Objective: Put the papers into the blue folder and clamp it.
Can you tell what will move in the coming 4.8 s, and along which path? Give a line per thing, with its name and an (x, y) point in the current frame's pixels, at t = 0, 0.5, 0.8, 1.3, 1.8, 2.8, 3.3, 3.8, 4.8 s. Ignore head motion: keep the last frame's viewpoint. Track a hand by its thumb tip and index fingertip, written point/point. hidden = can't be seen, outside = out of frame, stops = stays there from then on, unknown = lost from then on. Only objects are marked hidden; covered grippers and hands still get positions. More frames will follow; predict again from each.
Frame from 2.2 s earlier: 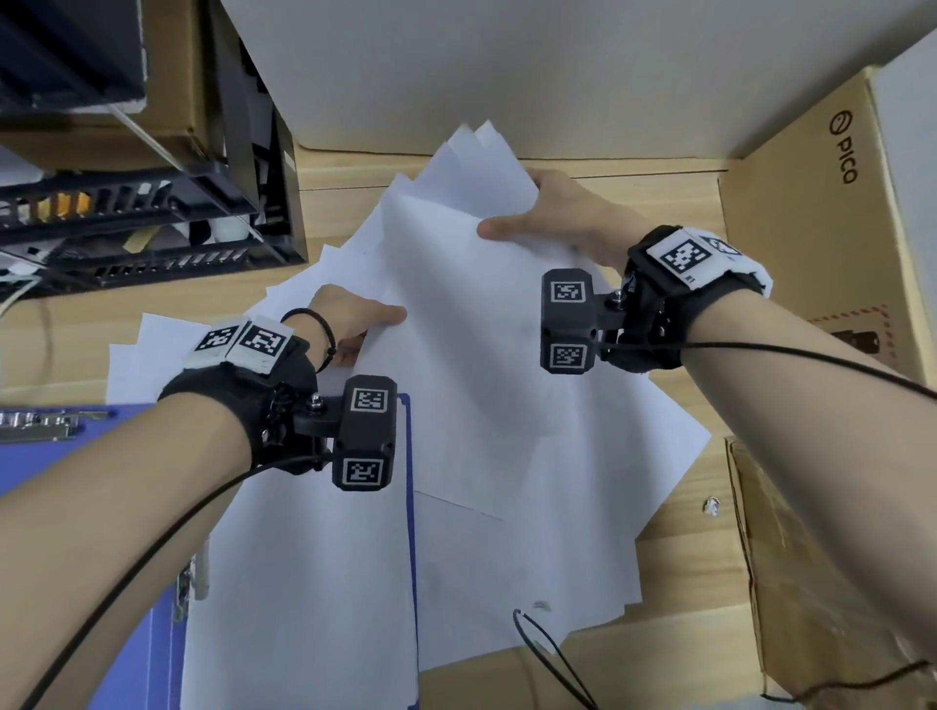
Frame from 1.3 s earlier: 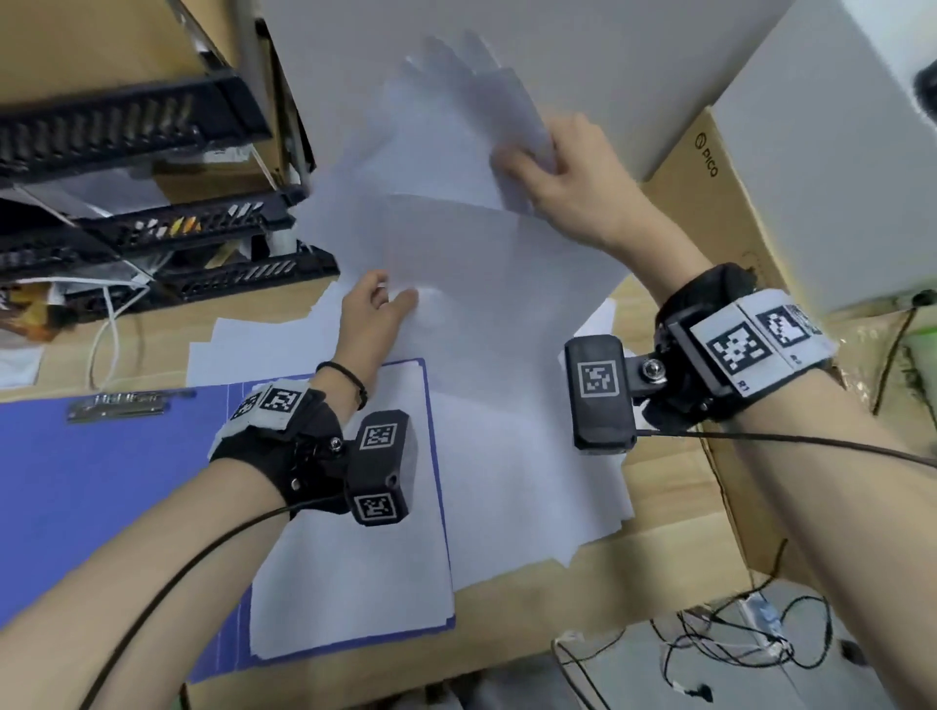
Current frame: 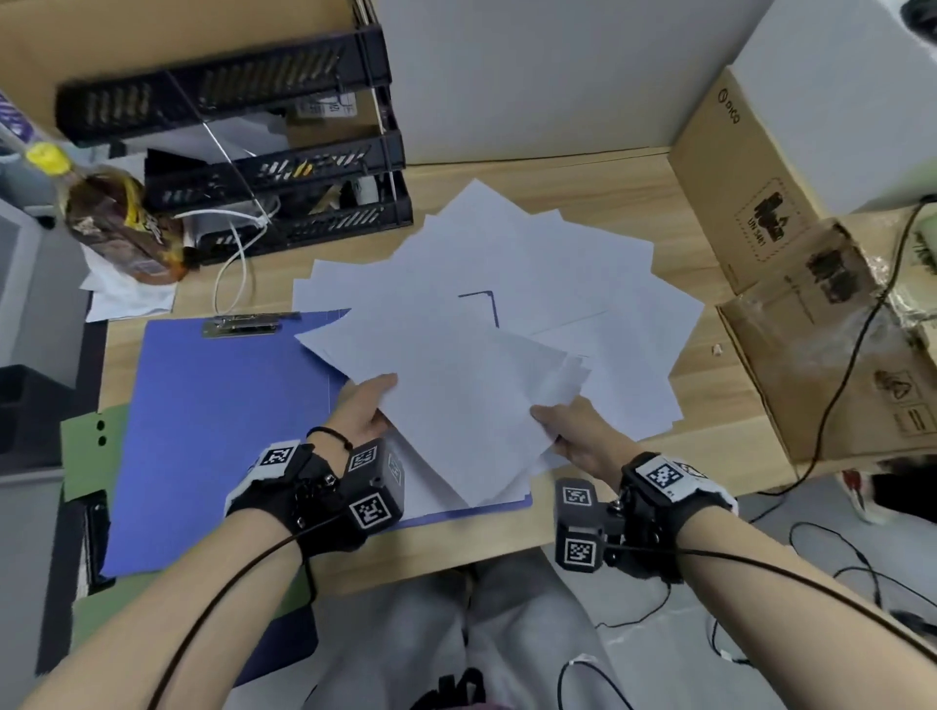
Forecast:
stack of white paper sheets: (454, 392) (444, 361) (404, 228) (406, 302) (425, 341) (435, 294) (443, 292) (474, 319) (459, 227)
left hand: (397, 378)/(399, 381) (391, 350)/(394, 335) (360, 284)/(350, 240) (331, 340)/(335, 306) (349, 341)/(367, 330) (345, 306)/(346, 256) (363, 299)/(372, 267) (440, 267)/(452, 225) (336, 247)/(352, 233)
right hand: (530, 416)/(526, 408) (491, 366)/(487, 349) (461, 279)/(451, 249) (461, 332)/(450, 297) (494, 333)/(467, 309) (541, 316)/(514, 289) (533, 287)/(511, 283) (528, 277)/(529, 298) (567, 229)/(549, 220)

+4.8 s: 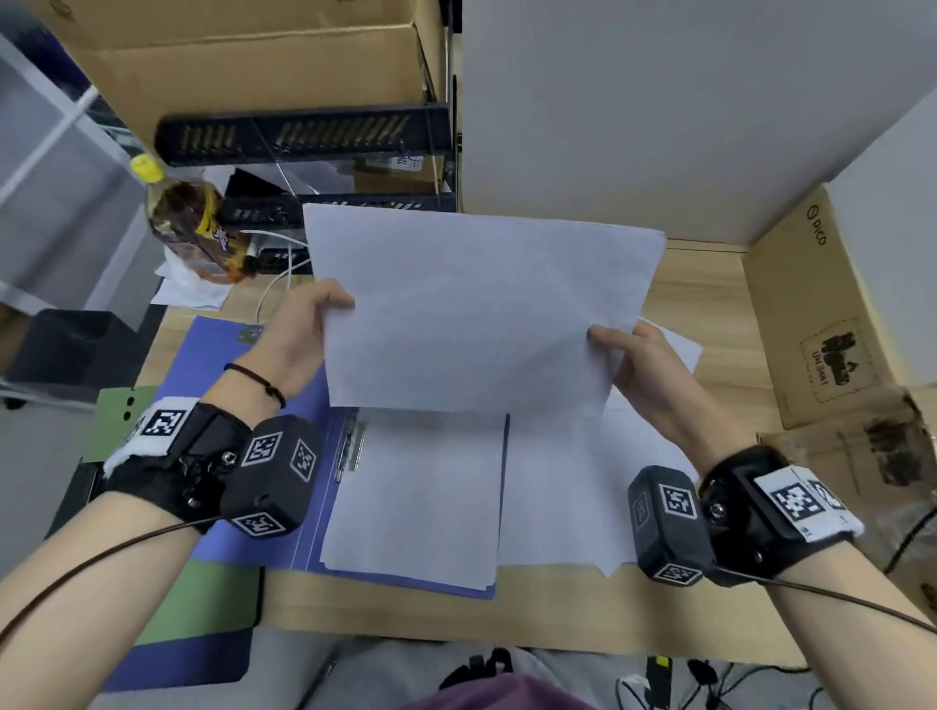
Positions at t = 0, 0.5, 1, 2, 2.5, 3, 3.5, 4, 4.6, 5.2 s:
stack of white paper sheets: (476, 310) (473, 380) (388, 377) (271, 478) (261, 458) (271, 450) (276, 447) (271, 444) (274, 441) (276, 436)
left hand: (354, 306)/(372, 295) (356, 356)/(366, 347) (191, 348)/(281, 353) (186, 460)/(220, 433) (181, 413)/(199, 411) (189, 416)/(200, 400) (193, 410)/(203, 395) (195, 386)/(204, 376) (199, 378)/(210, 375) (318, 344)/(327, 337)
right hand: (588, 335)/(572, 321) (562, 391)/(549, 369) (499, 364)/(486, 349) (332, 434)/(320, 446) (311, 426)/(306, 440) (324, 425)/(316, 438) (333, 422)/(318, 434) (350, 372)/(345, 377) (364, 360)/(353, 366) (393, 371)/(382, 406)

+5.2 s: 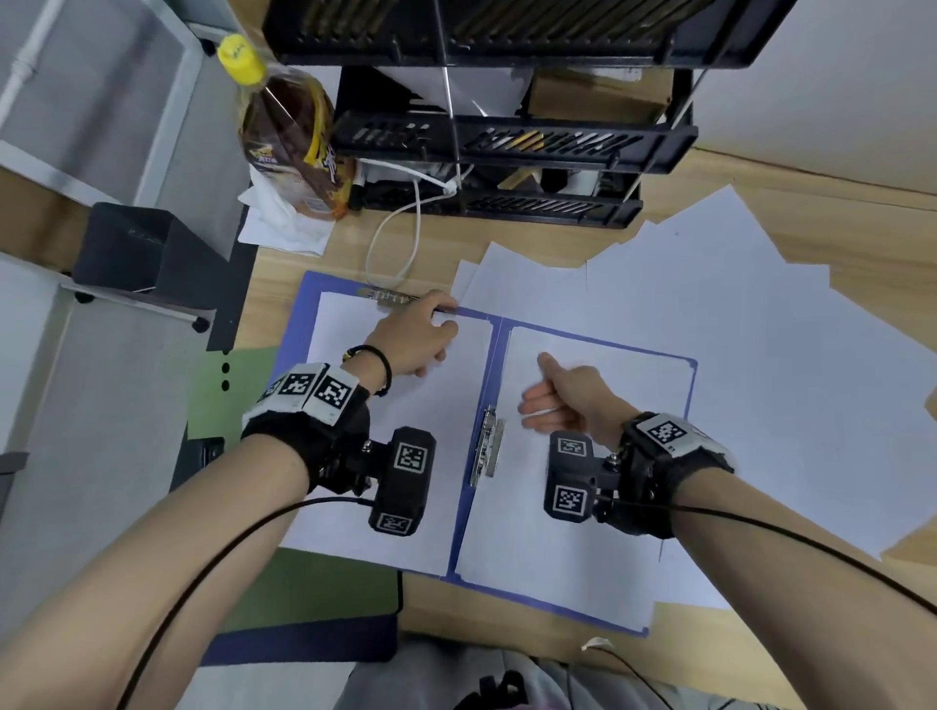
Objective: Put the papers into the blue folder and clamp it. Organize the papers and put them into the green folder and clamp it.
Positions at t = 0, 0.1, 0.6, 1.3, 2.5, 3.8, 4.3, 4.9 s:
stack of white paper sheets: (398, 425) (392, 444) (392, 444) (392, 444) (392, 444) hidden hidden hidden
blue folder with metal clamps: (477, 447) (475, 446) (485, 455) (488, 458) (472, 463) (570, 478) (731, 359) (914, 367)
left hand: (452, 321)/(459, 307) (447, 296)/(445, 299) (359, 290)/(377, 288) (360, 300)/(334, 303) (258, 412)/(269, 394) (524, 477)/(522, 455) (683, 361)/(668, 327) (894, 357)/(872, 335)
right hand: (535, 355)/(522, 400) (533, 354)/(522, 400) (530, 352)/(523, 395) (529, 352)/(524, 392) (512, 443)/(510, 446) (658, 504)/(652, 504) (830, 476)/(786, 467) (920, 489)/(899, 473)

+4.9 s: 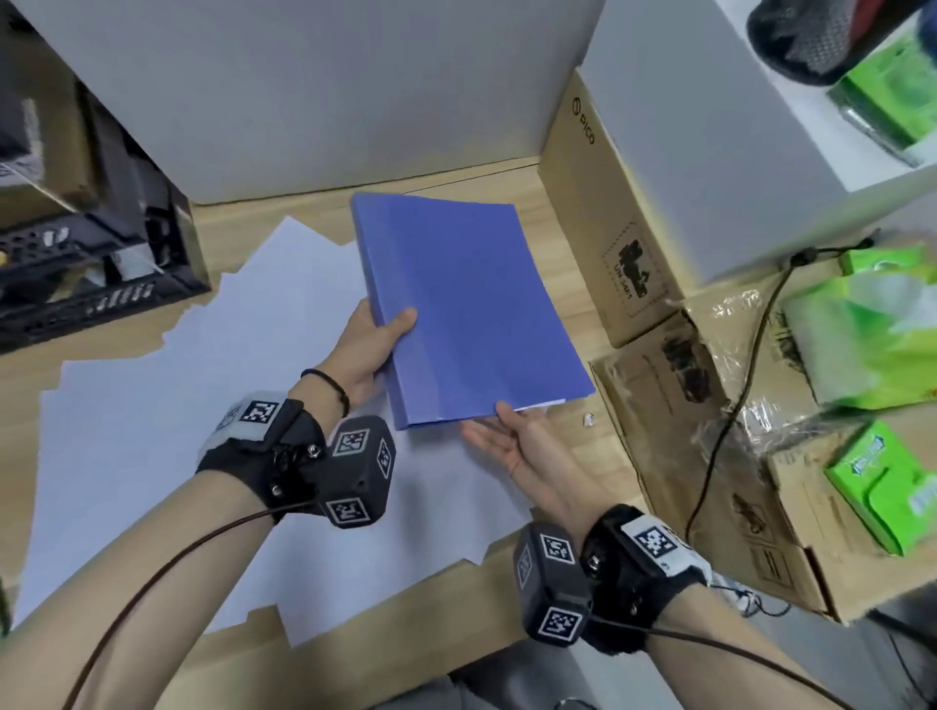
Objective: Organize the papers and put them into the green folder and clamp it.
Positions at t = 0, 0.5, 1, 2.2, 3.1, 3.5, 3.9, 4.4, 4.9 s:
blue folder with metal clamps: (466, 307) (506, 274) (496, 283) stops
bunch of loose white paper sheets: (286, 425) (286, 425) (286, 465) (10, 689) outside outside outside outside outside
left hand: (417, 312)/(414, 299) (328, 413)/(332, 375) (306, 451)/(312, 411) (3, 587)/outside outside (65, 543)/(76, 510) outside (74, 621)/(104, 576) (97, 606)/(134, 562)
right hand: (494, 403)/(483, 396) (534, 356)/(533, 354) (494, 418)/(505, 391) (352, 508)/(367, 491) (251, 499)/(257, 490) (209, 467)/(229, 465) (291, 487)/(304, 481) (323, 505)/(331, 495) (300, 502)/(289, 509)

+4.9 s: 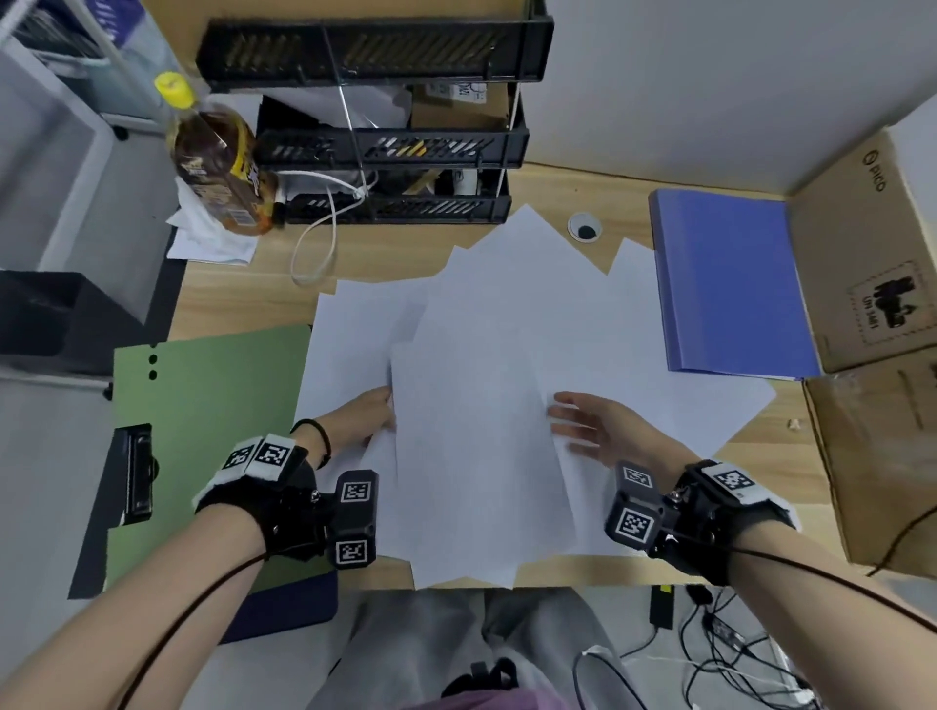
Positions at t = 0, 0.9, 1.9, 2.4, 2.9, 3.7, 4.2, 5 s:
bunch of loose white paper sheets: (480, 447) (492, 395) (506, 401) (616, 348) (662, 310) (561, 395) (542, 418) (554, 392)
left hand: (397, 424)/(417, 404) (361, 364)/(331, 360) (402, 388)/(405, 381) (431, 384)/(435, 382) (456, 403)/(470, 401) (481, 407)/(468, 401) (471, 446)/(459, 421) (502, 393)/(491, 380)
right hand: (567, 398)/(554, 401) (639, 411)/(658, 406) (618, 380)/(607, 379) (813, 301)/(851, 318) (843, 322)/(850, 315) (593, 493)/(608, 495) (638, 422)/(654, 417) (645, 380)/(628, 394)

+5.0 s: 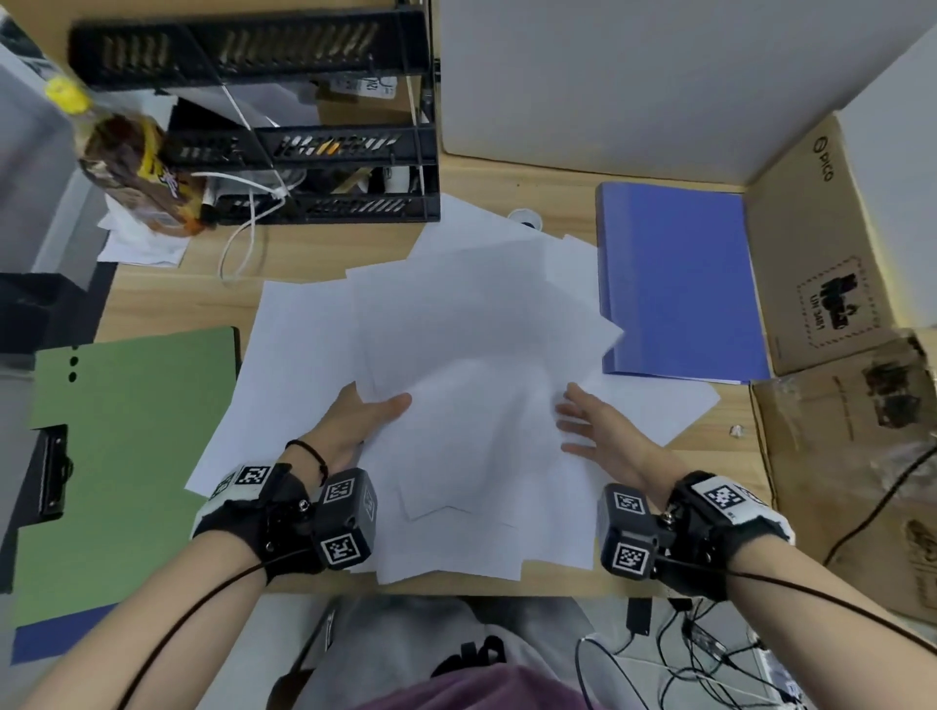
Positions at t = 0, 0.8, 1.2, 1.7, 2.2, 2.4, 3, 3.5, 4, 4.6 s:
bunch of loose white paper sheets: (471, 395) (460, 359) (459, 249) (454, 347) (463, 345) (465, 342) (474, 347) (479, 409) (447, 384) (443, 384)
a few white paper sheets: (290, 384) (290, 384) (290, 384) (290, 384) (290, 384) (290, 384) (290, 384) (290, 384) (196, 364) (204, 343)
left hand: (412, 396)/(409, 382) (393, 368)/(393, 343) (378, 298)/(375, 250) (388, 333)/(391, 285) (391, 324)/(402, 283) (385, 327)/(403, 281) (389, 312)/(405, 303) (269, 395)/(273, 375) (276, 374)/(257, 339) (308, 341)/(284, 311)
right hand: (565, 384)/(554, 399) (559, 338)/(543, 329) (558, 299)/(559, 264) (532, 347)/(520, 316) (552, 366)/(533, 309) (563, 347)/(542, 297) (555, 312)/(536, 321) (542, 387)/(531, 391) (505, 368)/(497, 369) (499, 384)/(489, 380)

